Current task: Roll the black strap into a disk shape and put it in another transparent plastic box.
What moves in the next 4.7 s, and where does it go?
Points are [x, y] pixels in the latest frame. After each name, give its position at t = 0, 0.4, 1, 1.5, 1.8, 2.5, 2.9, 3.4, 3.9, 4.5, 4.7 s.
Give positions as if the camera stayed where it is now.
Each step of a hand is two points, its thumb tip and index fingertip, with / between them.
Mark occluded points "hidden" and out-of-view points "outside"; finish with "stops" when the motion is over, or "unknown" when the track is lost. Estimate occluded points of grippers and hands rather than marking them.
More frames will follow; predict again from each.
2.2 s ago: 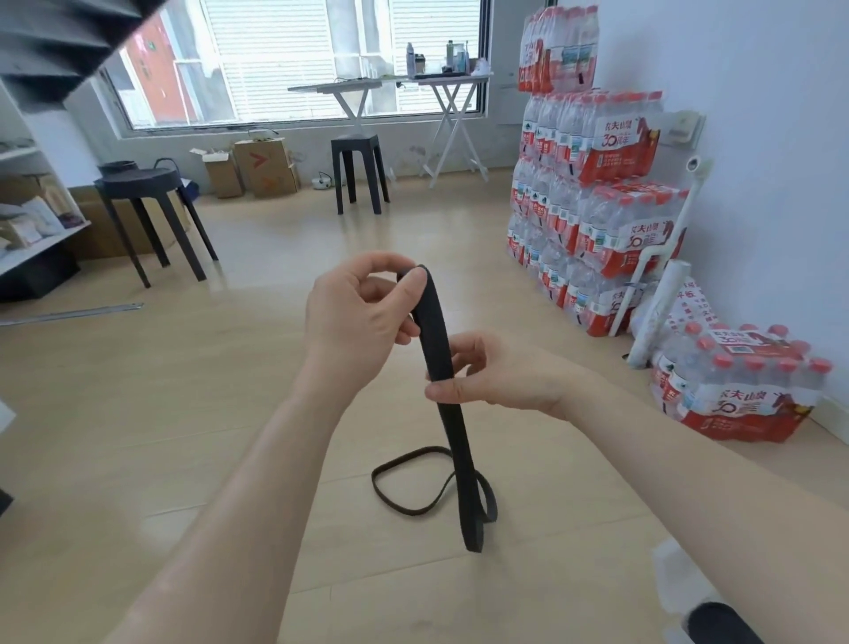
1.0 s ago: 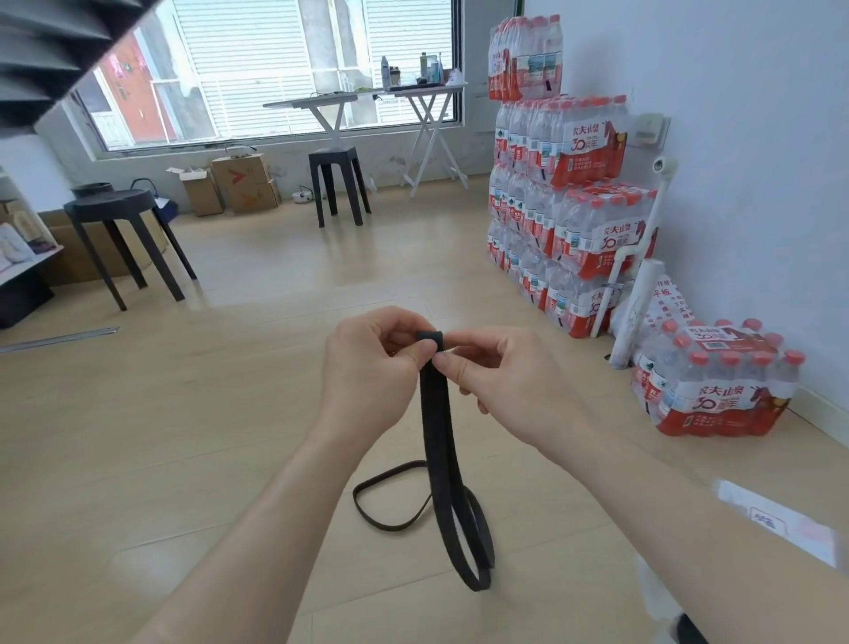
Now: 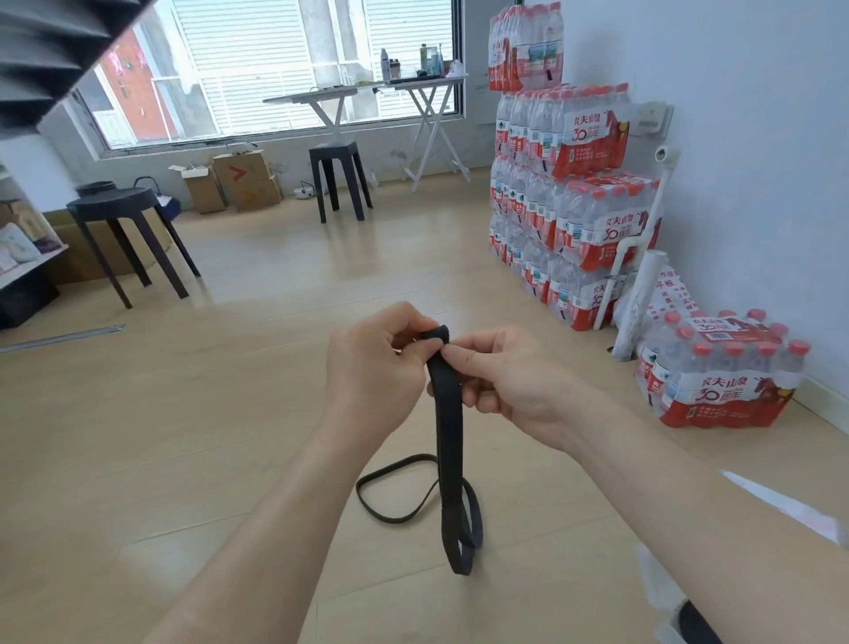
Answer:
black strap: [450, 425] [461, 433] [491, 450] [491, 462] [477, 454] [457, 438] [459, 437] [480, 442] [472, 470] [459, 448] [452, 440]
left hand: [429, 340]/[437, 336] [435, 349]/[444, 350] [476, 403]/[489, 368] [468, 419]/[478, 403] [468, 410]/[473, 378] [464, 392]/[465, 365] [460, 360]/[455, 359] [458, 386]/[473, 381] [452, 397]/[462, 392] [465, 399]/[464, 373] [452, 399]/[454, 384]
right hand: [442, 350]/[430, 365] [447, 333]/[438, 369] [467, 391]/[449, 390] [463, 402]/[449, 421] [456, 387]/[447, 396] [463, 375]/[463, 359] [453, 362]/[452, 366] [459, 375]/[469, 364] [447, 387]/[432, 419] [448, 382]/[471, 356] [444, 400]/[448, 370]

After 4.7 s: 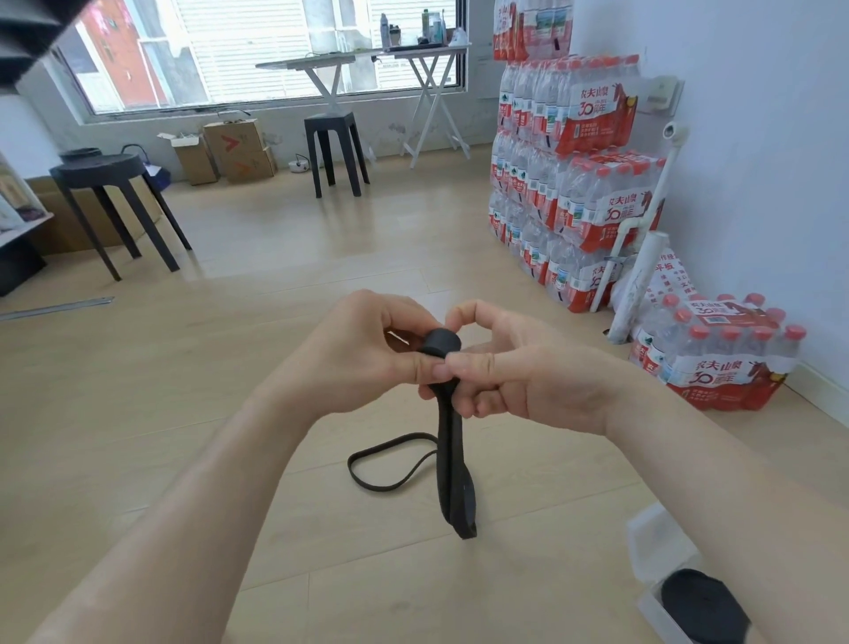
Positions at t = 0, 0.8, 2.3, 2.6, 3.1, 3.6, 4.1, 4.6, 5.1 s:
black strap: [448, 414] [480, 427] [447, 420] [429, 369] [458, 373] [459, 370] [435, 358] [455, 391] [450, 363]
left hand: [449, 373]/[452, 358] [434, 380]/[435, 374] [416, 336]/[426, 323] [409, 354]/[423, 335] [454, 351]/[451, 325] [447, 349]/[451, 334] [429, 351]/[430, 337] [434, 389]/[433, 369] [445, 336]/[450, 318]
right hand: [442, 373]/[446, 344] [421, 339]/[439, 397] [408, 376]/[430, 336] [425, 383]/[425, 344] [457, 317]/[475, 310] [449, 323]/[440, 317] [424, 382]/[420, 375] [427, 336]/[430, 354] [456, 317]/[446, 318]

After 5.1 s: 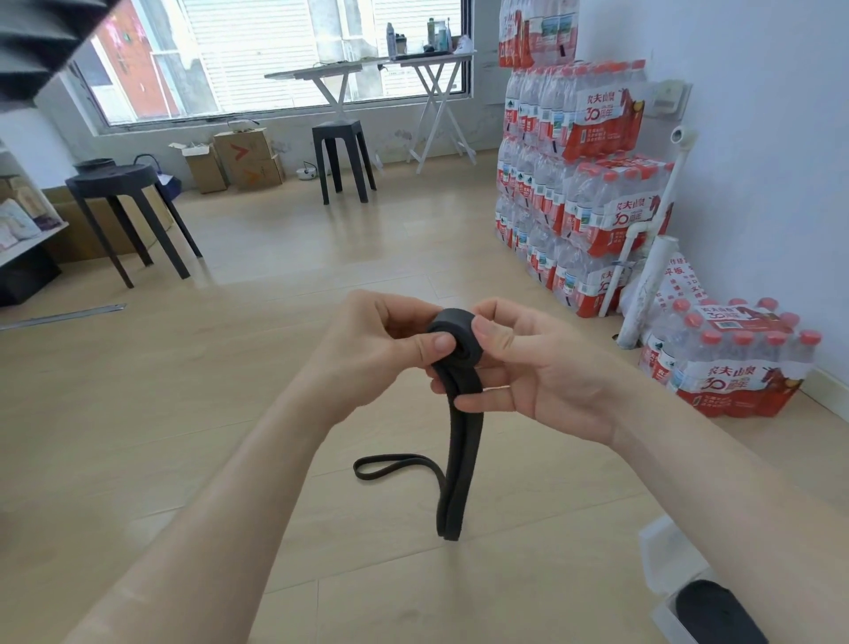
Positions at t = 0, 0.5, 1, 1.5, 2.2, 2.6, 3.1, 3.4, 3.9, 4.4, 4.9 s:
black strap: [460, 372] [454, 374] [453, 363] [458, 333] [462, 302] [455, 355] [454, 335] [454, 320] [456, 343] [468, 356] [470, 349]
left hand: [455, 345]/[460, 326] [455, 382]/[456, 375] [447, 377]/[459, 346] [464, 351]/[447, 313] [462, 304]/[436, 289] [443, 357]/[447, 327] [447, 339]/[423, 320] [451, 322]/[419, 311] [439, 350]/[428, 327] [457, 364]/[452, 343] [458, 354]/[474, 330]
right hand: [466, 326]/[456, 327] [450, 403]/[456, 370] [460, 368]/[469, 349] [467, 330]/[468, 316] [466, 316]/[473, 296] [458, 366]/[464, 347] [456, 344]/[466, 328] [459, 325]/[480, 312] [459, 360]/[466, 341] [464, 352]/[472, 347] [473, 339]/[464, 322]

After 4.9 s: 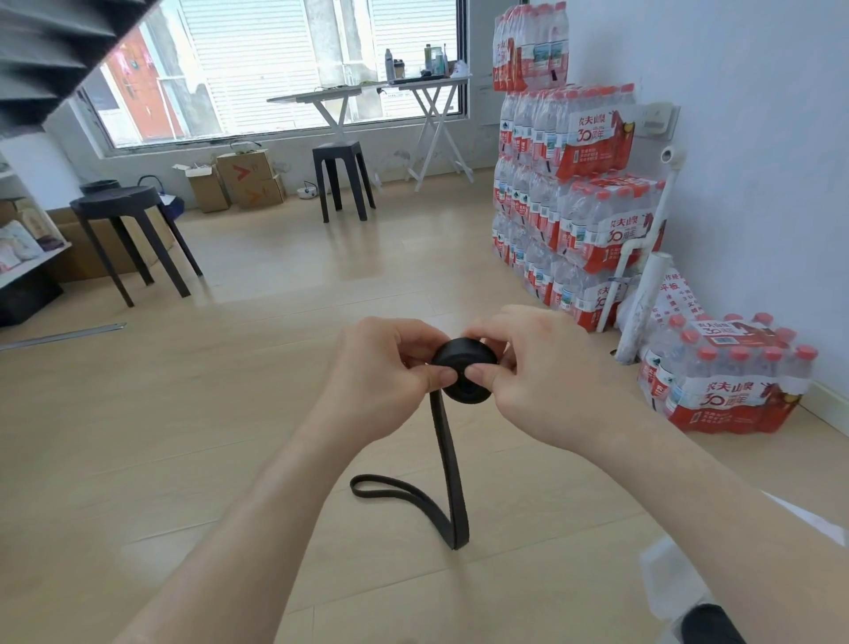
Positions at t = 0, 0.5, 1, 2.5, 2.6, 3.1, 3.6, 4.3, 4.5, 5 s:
black strap: [462, 372] [470, 336] [449, 365] [446, 328] [445, 328] [454, 386] [451, 369] [460, 334] [458, 333] [443, 374]
left hand: [450, 376]/[465, 353] [451, 360]/[427, 330] [428, 375]/[413, 354] [446, 347]/[405, 334] [448, 350]/[404, 331] [443, 396]/[434, 370] [426, 375]/[434, 353] [445, 348]/[418, 327] [447, 349]/[413, 329] [429, 375]/[430, 343]
right hand: [465, 361]/[456, 345] [484, 337]/[489, 320] [463, 378]/[468, 357] [463, 339]/[469, 332] [456, 346]/[463, 338] [454, 378]/[456, 365] [458, 363]/[461, 349] [473, 333]/[477, 326] [470, 336]/[476, 329] [456, 373]/[466, 342]

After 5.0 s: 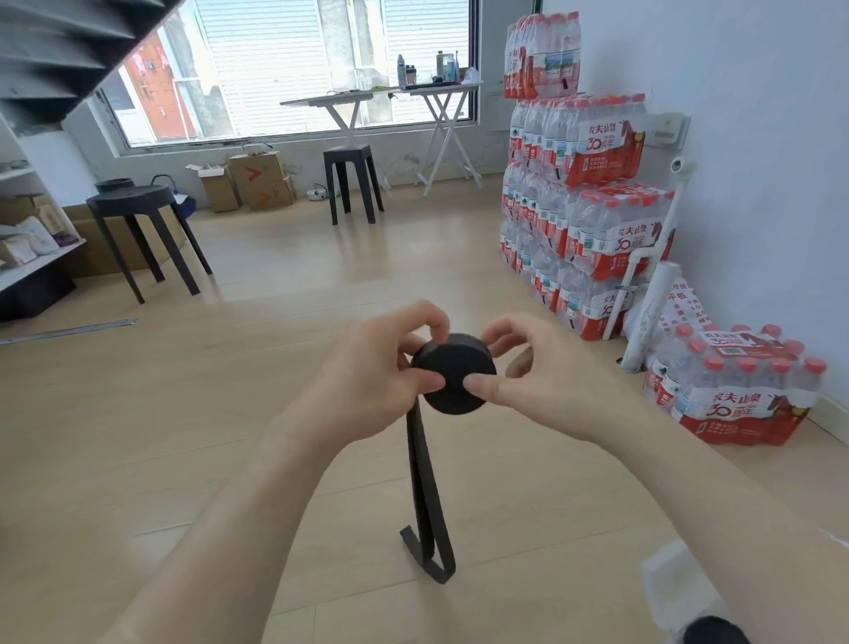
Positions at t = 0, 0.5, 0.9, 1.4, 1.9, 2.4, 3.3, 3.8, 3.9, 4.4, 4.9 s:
black strap: [452, 376] [471, 384] [463, 382] [470, 354] [457, 358] [475, 387] [483, 351] [461, 354] [457, 374] [473, 380] [478, 364]
left hand: [438, 376]/[440, 345] [466, 390]/[447, 367] [445, 385]/[435, 362] [449, 358]/[425, 344] [438, 362]/[417, 335] [465, 393]/[449, 357] [468, 357]/[435, 346] [443, 362]/[412, 340] [442, 380]/[425, 350] [469, 384]/[438, 360] [456, 376]/[424, 362]
right hand: [465, 375]/[475, 345] [469, 378]/[482, 367] [469, 372]/[479, 360] [483, 344]/[496, 340] [474, 357]/[478, 355] [475, 375]/[481, 361] [501, 334]/[500, 323] [483, 349]/[484, 341] [480, 355]/[485, 317] [474, 373]/[473, 350] [489, 352]/[487, 331]

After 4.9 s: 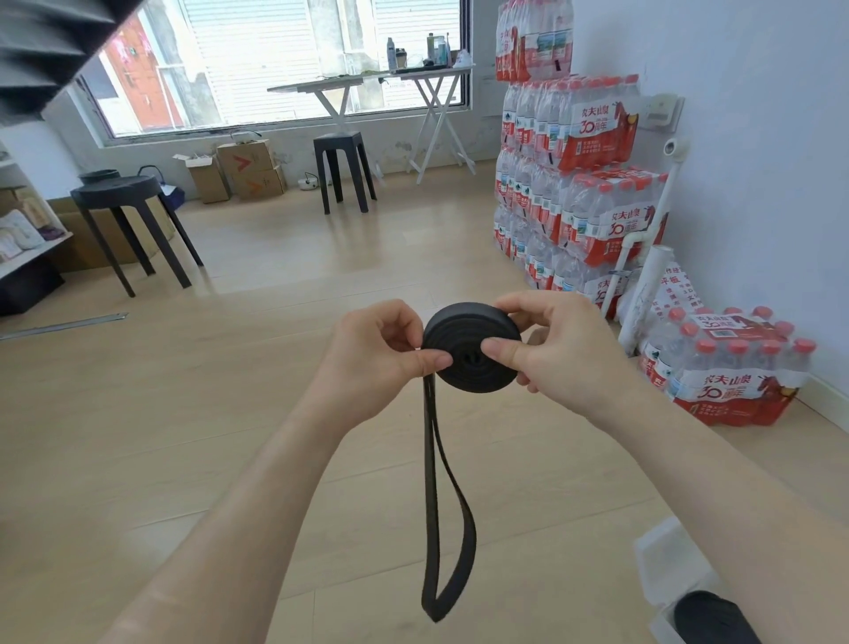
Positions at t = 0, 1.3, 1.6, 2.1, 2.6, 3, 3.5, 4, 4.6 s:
black strap: [470, 349] [456, 371] [457, 374] [457, 369] [463, 347] [460, 327] [454, 317] [453, 383] [458, 384]
left hand: [448, 361]/[415, 348] [436, 371]/[457, 332] [440, 373]/[432, 343] [445, 361]/[426, 341] [432, 346]/[409, 333] [418, 328]/[400, 320] [423, 321]/[395, 313] [430, 379]/[427, 354] [444, 374]/[457, 348]
right hand: [480, 337]/[478, 316] [462, 354]/[463, 276] [460, 361]/[462, 343] [461, 356]/[461, 337] [481, 333]/[477, 317] [485, 320]/[479, 311] [476, 321]/[468, 313] [456, 370]/[442, 300] [460, 371]/[456, 351]

